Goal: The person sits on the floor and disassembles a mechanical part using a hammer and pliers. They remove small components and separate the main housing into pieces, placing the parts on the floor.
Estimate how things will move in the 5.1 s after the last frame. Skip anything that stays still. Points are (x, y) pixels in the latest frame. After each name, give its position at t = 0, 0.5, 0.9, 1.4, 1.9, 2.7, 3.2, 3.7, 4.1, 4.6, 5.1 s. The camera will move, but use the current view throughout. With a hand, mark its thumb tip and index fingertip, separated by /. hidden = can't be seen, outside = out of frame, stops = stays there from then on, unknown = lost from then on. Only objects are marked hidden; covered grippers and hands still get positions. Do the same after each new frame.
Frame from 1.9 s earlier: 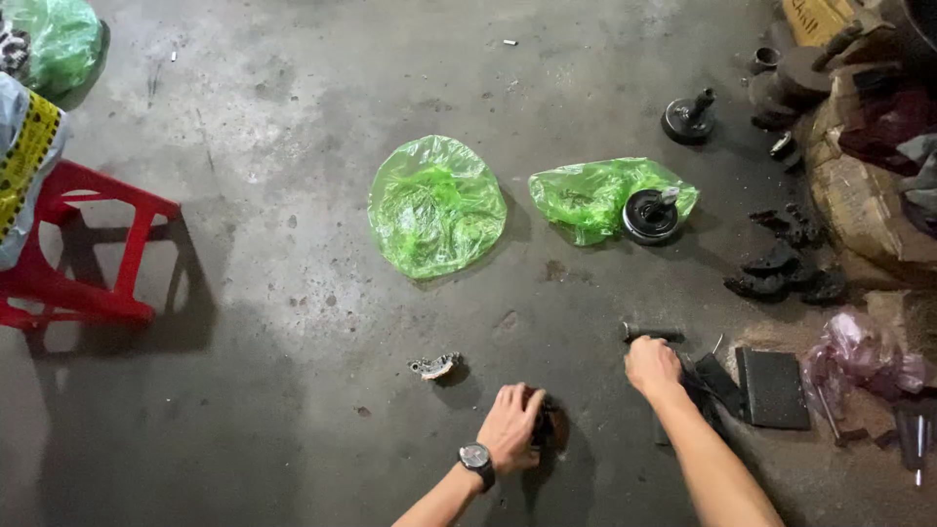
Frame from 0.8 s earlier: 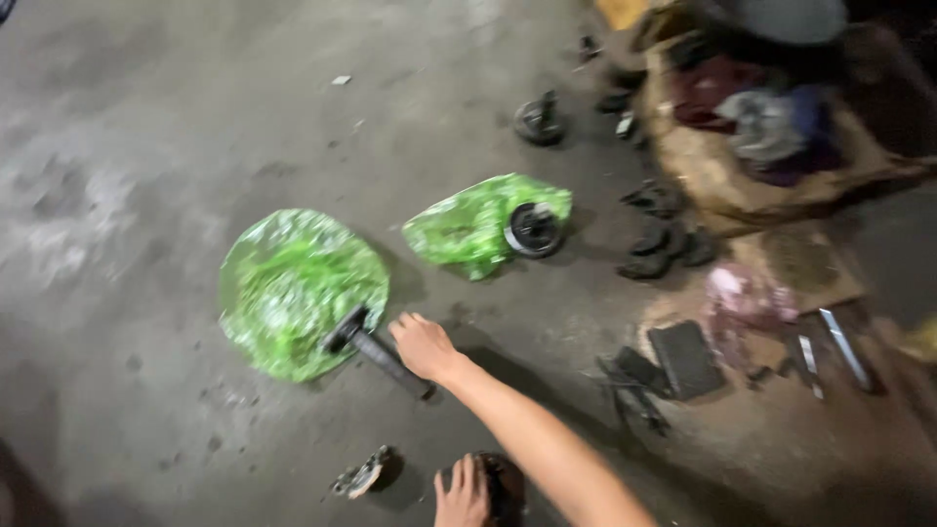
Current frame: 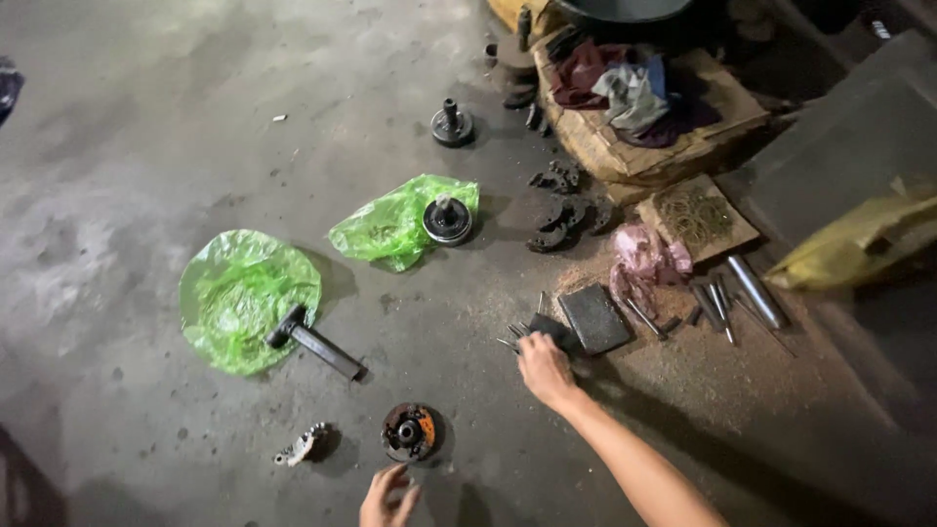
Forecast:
black-handled pick tool: (552, 331) (532, 321) (473, 432) (440, 466) (410, 462) hidden hidden (438, 465) (415, 437) (456, 417) hidden
black round clutch hub: (408, 432) (408, 432) (408, 432) (404, 461) (410, 467) (417, 472) (414, 474) (398, 458) (398, 444) (406, 444) (424, 453)
rusty clutch shoe ring: (422, 430) (422, 430) (422, 430) (417, 455) hidden hidden hidden hidden (409, 440) (419, 445) hidden
right hand: (519, 361)/(524, 350) (523, 334)/(532, 317) (468, 432)/(472, 418) (435, 471)/(431, 451) (410, 470)/(402, 452) (411, 451)/(414, 449) (413, 474)/(417, 468) (433, 466)/(437, 459) (415, 441)/(414, 429) (411, 439)/(407, 428) (429, 438)/(419, 428)

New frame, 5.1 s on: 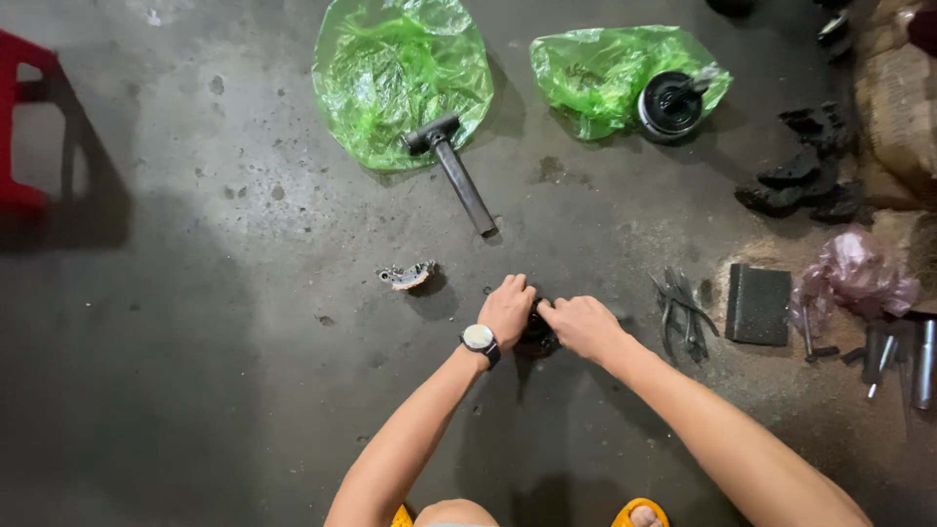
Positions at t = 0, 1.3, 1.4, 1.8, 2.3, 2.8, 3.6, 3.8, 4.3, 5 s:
black-handled pick tool: hidden hidden hidden hidden hidden hidden (562, 352) (562, 355) (561, 362) (574, 321)
left hand: (528, 303)/(527, 300) (528, 310)/(527, 301) (526, 311)/(527, 302) (526, 310)/(528, 307) (529, 310)/(528, 302) (529, 311)/(529, 306) (528, 307)/(530, 302) (528, 309)/(525, 305) (527, 311)/(527, 308) (478, 297)/(482, 290)
right hand: (556, 321)/(546, 306) (545, 316)/(548, 311) (546, 317)/(547, 311) (544, 309)/(545, 310) (540, 311)/(542, 308) (542, 313)/(546, 314) (543, 308)/(539, 310) (543, 309)/(542, 305) (544, 312)/(540, 315) (567, 322)/(568, 319)

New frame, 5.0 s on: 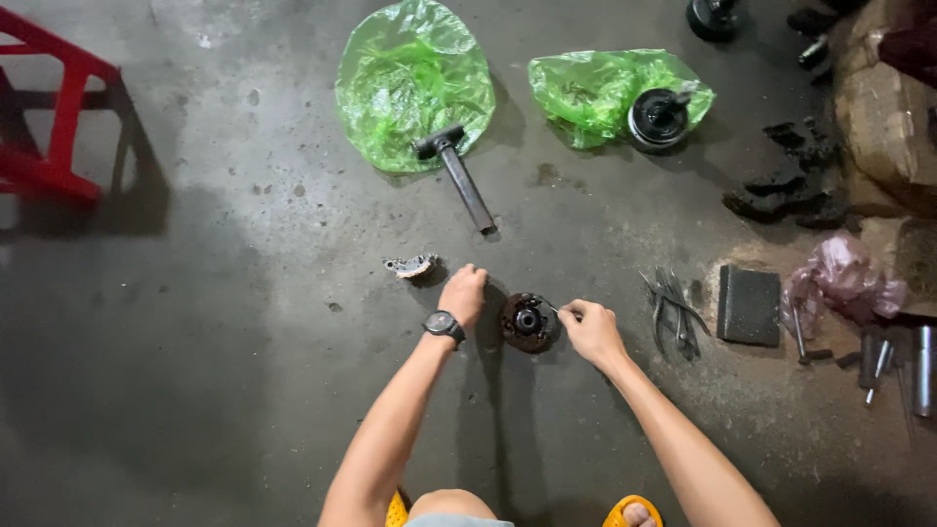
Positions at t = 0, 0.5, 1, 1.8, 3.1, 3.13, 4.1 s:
black-handled pick tool: (571, 313) (575, 317) (611, 330) (594, 298) (621, 316) (624, 316) (600, 314)
dark metal pliers: (671, 307) (671, 307) (671, 307) (671, 307) (671, 307) (671, 307) (681, 285)
left hand: (481, 290)/(485, 284) (537, 339)/(510, 287) (525, 350)/(505, 292) (520, 306)/(520, 300) (523, 310)/(526, 296) (520, 307)/(523, 294) (516, 326)/(511, 297)
right hand: (564, 313)/(565, 312) (563, 313)/(567, 307) (547, 317)/(545, 308) (548, 320)/(537, 305) (564, 308)/(575, 284) (564, 308)/(574, 284) (660, 287)/(678, 281)

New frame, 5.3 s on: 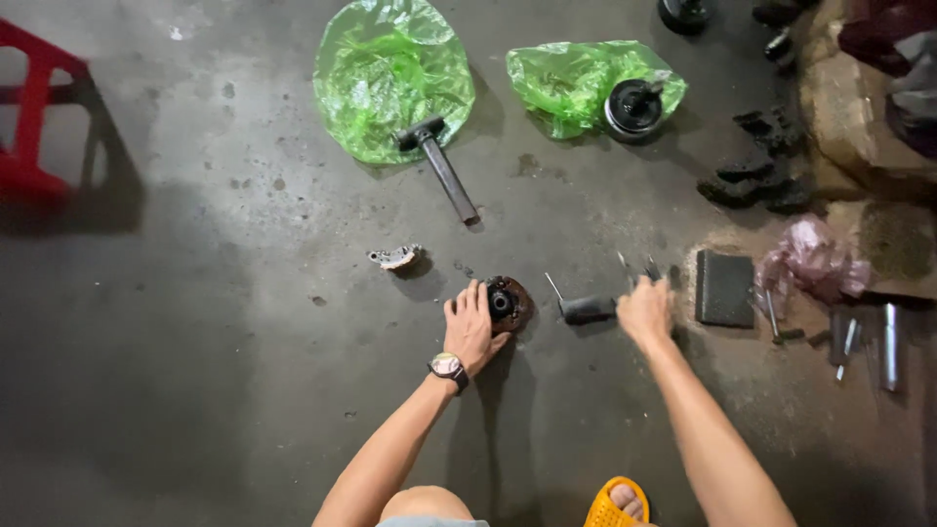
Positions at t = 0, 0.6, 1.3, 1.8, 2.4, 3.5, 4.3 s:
metal hammer: (441, 165) (440, 161) (561, 222) (577, 267) (519, 308) (577, 247) (578, 241)
rusty clutch shoe ring: (515, 306) (520, 308) (526, 310) (529, 308) (508, 329) (507, 320) (521, 322)
dark metal pliers: (638, 284) (653, 296) stops
left hand: (509, 337)/(481, 283) (518, 335)/(490, 288) (515, 342)/(492, 287) (514, 339)/(493, 279) (514, 336)/(487, 280) (494, 291)/(492, 287) (477, 298)/(459, 272)
right hand: (623, 295)/(639, 280) (454, 206)/(467, 185) (577, 264)/(584, 253) (565, 313)/(564, 295) (528, 336)/(532, 297) (519, 324)/(525, 312) (561, 247)/(577, 229)

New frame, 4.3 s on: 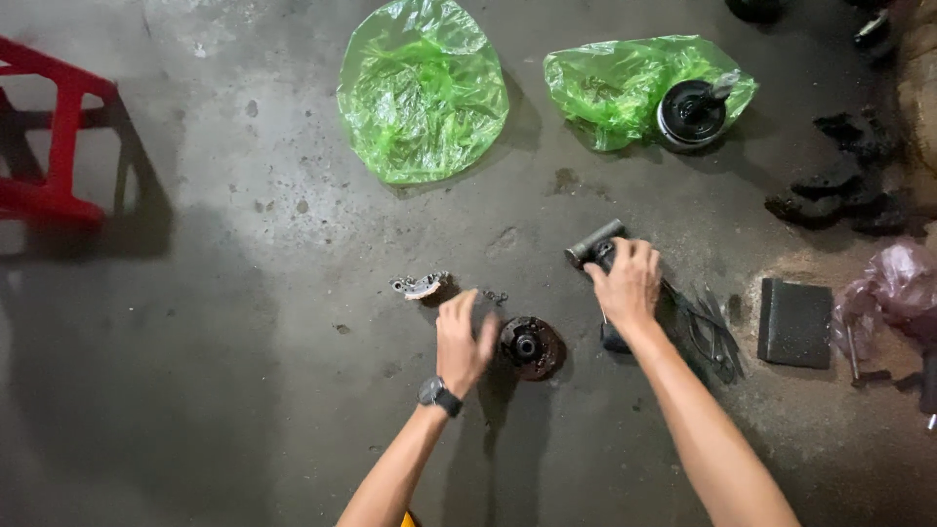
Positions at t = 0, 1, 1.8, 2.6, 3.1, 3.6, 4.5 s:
metal hammer: (609, 259) (536, 353) (534, 360) (568, 357) (548, 354) (561, 341) (666, 280)
rusty clutch shoe ring: (543, 350) hidden hidden (541, 359) (536, 361) (537, 358) (558, 266)
left hand: (496, 323)/(476, 293) (538, 378)/(508, 309) (533, 382)/(511, 310) (528, 386)/(514, 312) (550, 375)/(517, 303) (547, 372)/(519, 304) (529, 353)/(527, 328)
right hand: (589, 266)/(608, 246) (544, 379)/(550, 339) (541, 380)/(553, 344) (564, 384)/(575, 349) (549, 379)/(558, 344) (562, 368)/(570, 333) (583, 328)/(580, 314)

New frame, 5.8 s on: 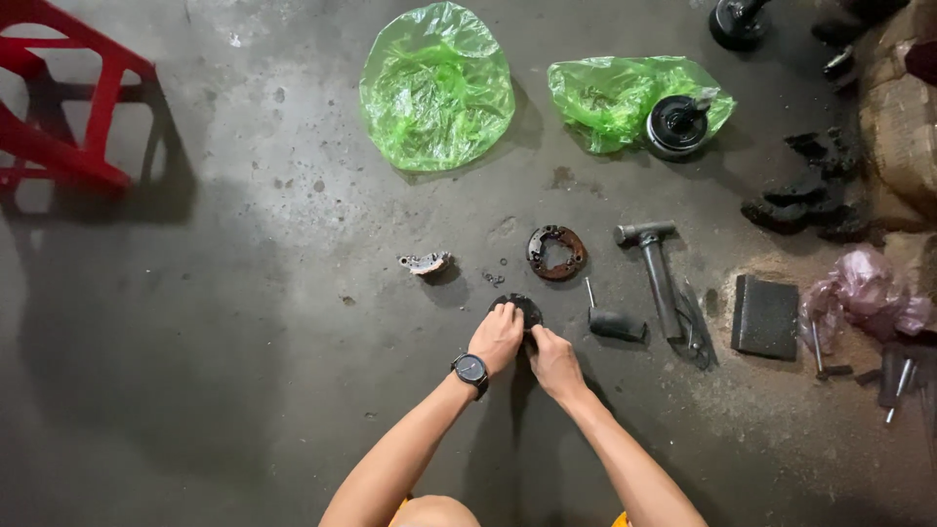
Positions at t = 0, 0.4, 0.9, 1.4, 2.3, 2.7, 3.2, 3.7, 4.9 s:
silver curved clutch shoe: (425, 262) (425, 262) (425, 262) (438, 262) (547, 342) (527, 351) (520, 357) (523, 361) hidden
silver curved clutch shoe: hidden hidden hidden hidden (423, 263) (423, 263) (440, 263) (583, 327) (538, 342)
left hand: (516, 332)/(518, 314) (517, 337)/(520, 323) (524, 333)/(523, 319) (436, 274)/(435, 253) (511, 331)/(513, 308) (514, 326)/(515, 310) (438, 279)/(437, 255) (536, 329)/(522, 305) (516, 324)/(514, 310)
right hand: (526, 346)/(532, 331) (530, 341)/(537, 331) (532, 349)/(534, 335) (538, 341)/(544, 335) (543, 348)/(553, 323) (521, 361)/(531, 334) (532, 345)/(536, 332) (592, 313)/(571, 307) (531, 354)/(542, 323)

